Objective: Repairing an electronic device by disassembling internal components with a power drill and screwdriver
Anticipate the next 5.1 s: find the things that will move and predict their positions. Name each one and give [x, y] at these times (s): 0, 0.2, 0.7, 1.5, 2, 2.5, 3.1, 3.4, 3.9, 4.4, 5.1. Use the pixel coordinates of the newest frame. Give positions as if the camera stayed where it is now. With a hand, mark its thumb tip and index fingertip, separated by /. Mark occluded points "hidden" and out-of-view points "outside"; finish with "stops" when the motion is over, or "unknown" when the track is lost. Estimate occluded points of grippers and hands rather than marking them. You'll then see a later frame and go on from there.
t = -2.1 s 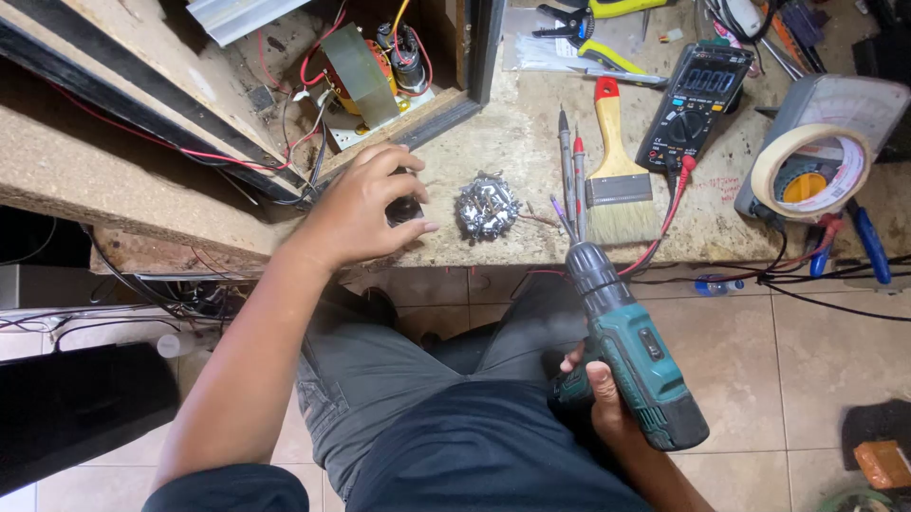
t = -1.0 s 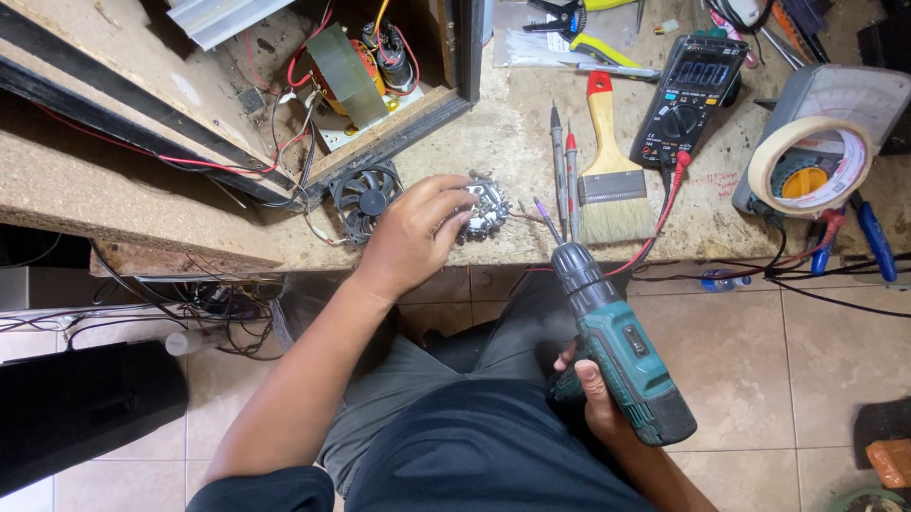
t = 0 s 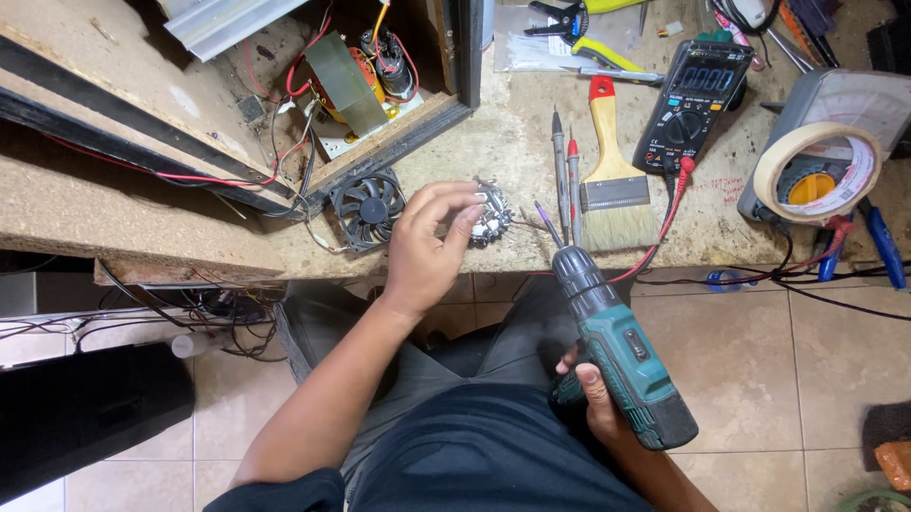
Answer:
teal cordless drill: [623, 356] [622, 355] [635, 357] [622, 360] [611, 379] [582, 400] [551, 398] [461, 327] [396, 184] [396, 169] [407, 160]
small metal screw: hidden [464, 196] hidden hidden [466, 241] [452, 246] [436, 227] [356, 115] [293, 4] outside outside
left hand: [477, 211]/[482, 204] [455, 191]/[468, 190] [442, 219]/[430, 211] [463, 261]/[458, 270] [459, 251]/[464, 240] [446, 247]/[459, 242] [429, 230]/[448, 230] [345, 125]/[380, 118] [294, 18]/[304, 1] [290, 5]/outside outside
right hand: [583, 365]/[566, 365] [581, 363]/[565, 364] [592, 366]/[576, 361] [582, 370]/[565, 372] [572, 398]/[561, 382] [542, 420]/[568, 392] [516, 408]/[539, 359] [492, 305]/[476, 266] [426, 150]/[403, 121] [429, 135]/[404, 108] [436, 130]/[414, 106]

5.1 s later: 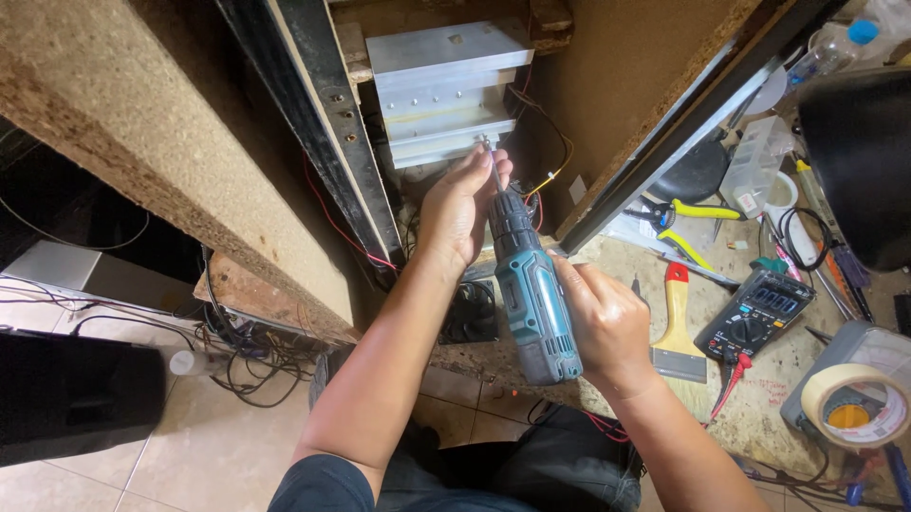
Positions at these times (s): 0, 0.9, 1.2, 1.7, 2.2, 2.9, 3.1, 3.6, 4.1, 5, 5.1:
left hand: [489, 156]/[484, 148] [491, 159]/[485, 149] [488, 155]/[484, 148] [486, 162]/[482, 150] [450, 141]/[459, 132] [451, 138]/[463, 132] [450, 139]/[462, 133] [452, 134]/[463, 134] stops
right hand: [566, 281]/[554, 258] [566, 282]/[557, 261] [563, 284]/[556, 262] [559, 286]/[554, 264] [546, 290]/[543, 263] [549, 292]/[544, 265] [543, 293]/[538, 264] [534, 299]/[540, 269] [523, 297]/[542, 268] [539, 290]/[541, 265] [544, 293]/[546, 268]

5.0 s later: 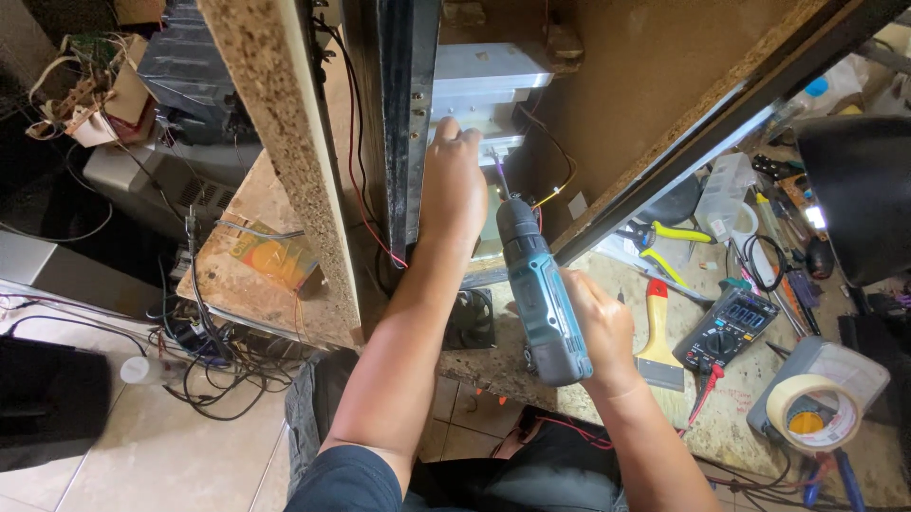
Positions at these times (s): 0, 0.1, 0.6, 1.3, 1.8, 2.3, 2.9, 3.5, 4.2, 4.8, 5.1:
teal cordless drill: [544, 297] [544, 297] [551, 296] [554, 296] [551, 296] [555, 293] [556, 295] [621, 357] [721, 501] outside outside
left hand: [469, 145]/[479, 147] [471, 143]/[479, 146] [471, 145]/[479, 148] [469, 142]/[475, 148] [451, 161]/[476, 143] [467, 143]/[474, 144] [469, 145]/[475, 145] [493, 194]/[519, 171] [501, 228]/[501, 218] [560, 346]/[570, 340] [563, 352]/[558, 343]
right hand: [544, 297]/[547, 274] [547, 301]/[549, 278] [554, 297]/[559, 287] [557, 294]/[562, 288] [560, 297]/[560, 291] [560, 290]/[563, 287] [560, 292]/[562, 291] [599, 367]/[608, 338] [667, 487]/[687, 494] outside/[688, 506] [682, 504]/outside

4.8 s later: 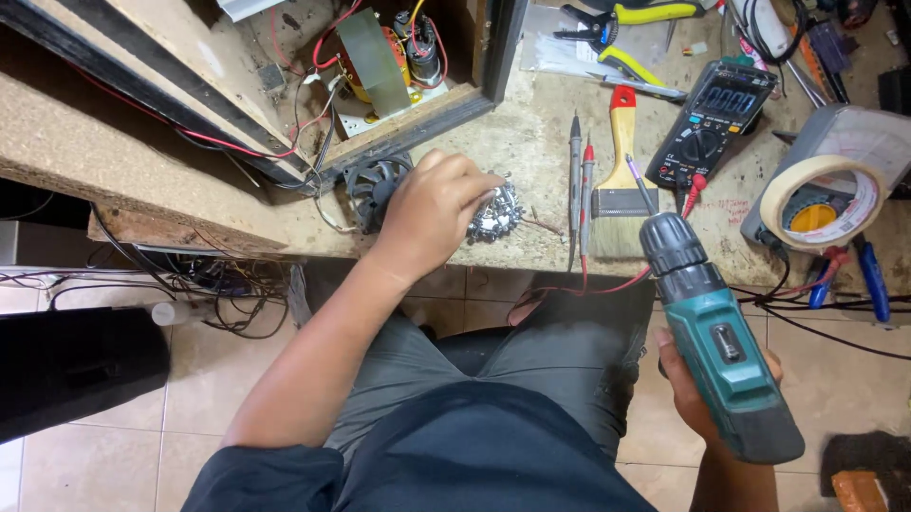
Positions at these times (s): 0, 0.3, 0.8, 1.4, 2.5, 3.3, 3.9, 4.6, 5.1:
teal cordless drill: [719, 344] [694, 342] [665, 353] [612, 343] [454, 182] [448, 156] stops
small metal screw: hidden hidden [492, 174] [482, 175] outside outside outside outside outside
left hand: [487, 196]/[498, 185] [496, 202]/[488, 193] [489, 179]/[492, 163] [472, 170]/[473, 161] outside outside outside outside outside
right hand: [659, 344]/[659, 333] [643, 334]/[672, 359] [604, 365]/[619, 352] [565, 386]/[581, 348] [483, 158]/[466, 118] [472, 134]/[454, 105] [470, 136]/[453, 105] [469, 133]/[453, 103] [463, 137]/[454, 113]

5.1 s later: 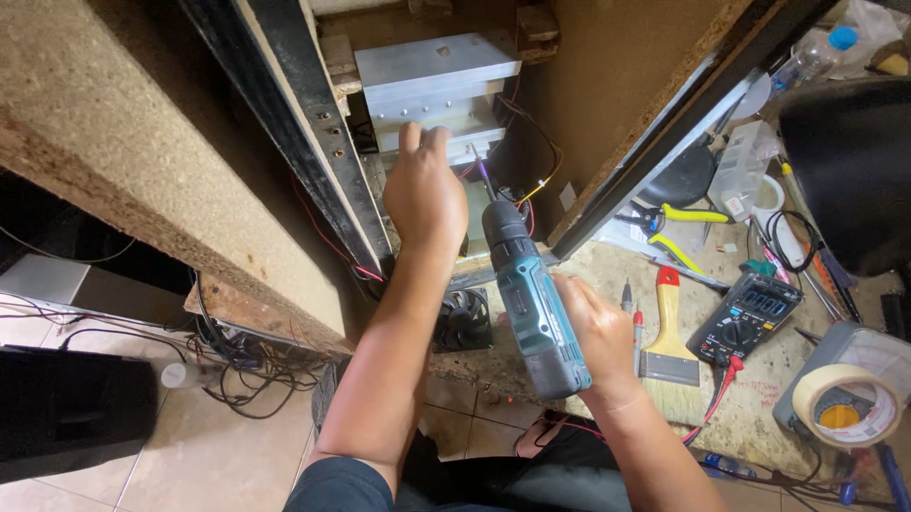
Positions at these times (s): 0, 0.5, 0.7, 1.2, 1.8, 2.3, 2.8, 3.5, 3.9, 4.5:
left hand: [432, 160]/[443, 147] [437, 157]/[447, 146] [436, 158]/[447, 147] [437, 153]/[446, 149] [434, 153]/[447, 153] [435, 149]/[450, 151] [440, 148]/[452, 154] [446, 151]/[459, 162] [446, 153]/[458, 158] [446, 151]/[458, 155]
right hand: [549, 297]/[544, 278] [550, 298]/[544, 278] [531, 304]/[537, 283] [527, 306]/[533, 286] [529, 307]/[534, 287] [513, 312]/[539, 287] [520, 308]/[546, 287] [521, 311]/[545, 290] [517, 307]/[543, 294] [513, 307]/[539, 290]

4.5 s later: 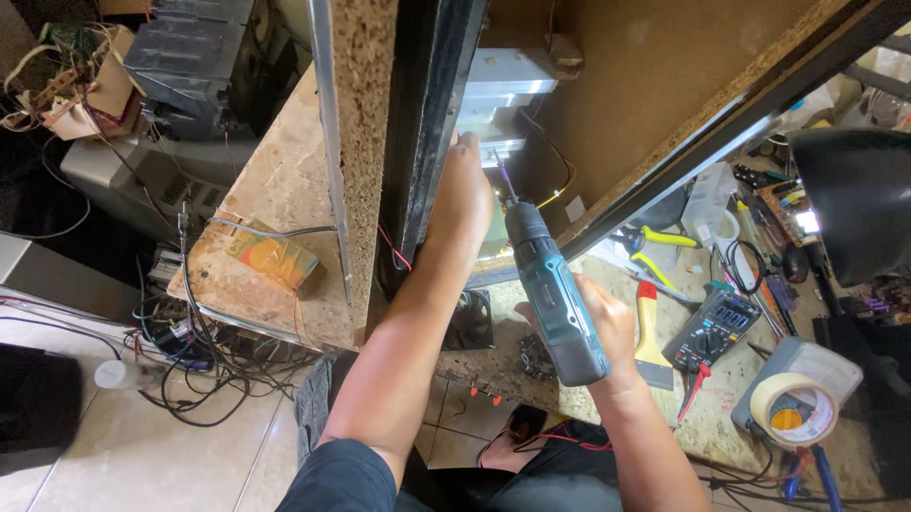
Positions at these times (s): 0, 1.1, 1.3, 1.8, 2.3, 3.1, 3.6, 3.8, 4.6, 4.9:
left hand: [471, 153]/[480, 159] [465, 154]/[474, 159] [463, 156]/[474, 160] [473, 148]/[479, 158] [470, 149]/[476, 159] [534, 225]/[507, 226] [529, 237]/[565, 245] [502, 237]/[509, 247] [476, 145]/[483, 156] [479, 145]/[485, 155]
right hand: [529, 306]/[554, 291] [535, 306]/[561, 289] [532, 308]/[561, 291] [537, 302]/[561, 288] [536, 302]/[559, 290] [565, 295]/[562, 268] [556, 300]/[564, 275] [531, 310]/[560, 273] [542, 302]/[557, 288] [560, 299]/[557, 265]

